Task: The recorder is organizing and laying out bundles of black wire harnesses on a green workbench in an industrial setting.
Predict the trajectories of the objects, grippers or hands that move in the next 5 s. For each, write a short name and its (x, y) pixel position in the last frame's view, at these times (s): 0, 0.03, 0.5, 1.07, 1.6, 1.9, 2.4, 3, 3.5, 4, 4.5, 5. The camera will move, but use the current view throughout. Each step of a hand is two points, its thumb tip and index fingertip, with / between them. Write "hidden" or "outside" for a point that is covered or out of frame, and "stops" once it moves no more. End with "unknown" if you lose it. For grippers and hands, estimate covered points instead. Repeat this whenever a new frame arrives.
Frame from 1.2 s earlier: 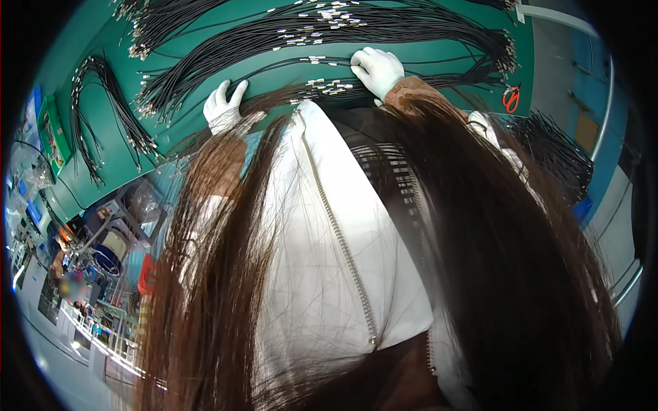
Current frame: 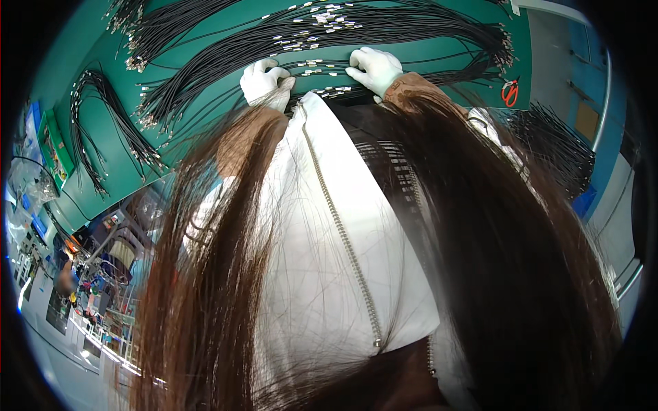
left hand: (292, 80)/(287, 75) (292, 79)/(287, 74) (292, 72)/(284, 70) (305, 96)/(298, 90) (299, 82)/(297, 79) (278, 92)/(273, 91) (248, 82)/(245, 82) (297, 87)/(295, 85) (291, 81)/(287, 79) (305, 92)/(303, 88) (305, 86)/(301, 69) (296, 78)/(296, 73)
right hand: (349, 72)/(356, 64) (348, 72)/(356, 65) (350, 81)/(356, 72) (349, 77)/(354, 75) (355, 78)/(354, 73) (357, 73)/(356, 69) (358, 73)/(357, 71) (356, 82)/(359, 80) (353, 68)/(352, 66) stops

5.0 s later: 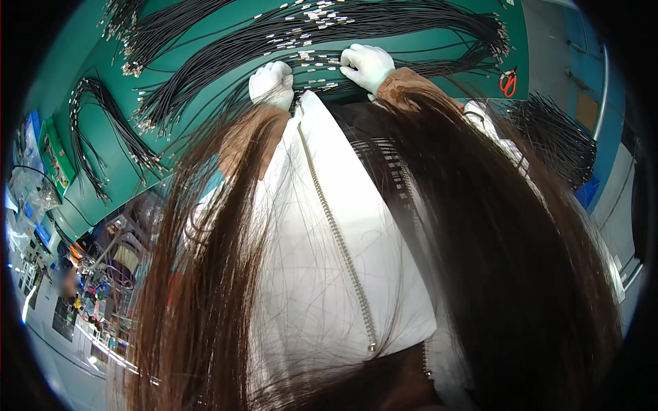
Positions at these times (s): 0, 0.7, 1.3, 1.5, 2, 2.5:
left hand: (291, 77)/(291, 71) (296, 73)/(285, 66) (289, 87)/(287, 86) (294, 91)/(291, 89) (315, 73)/(305, 70) (303, 88)/(297, 87)

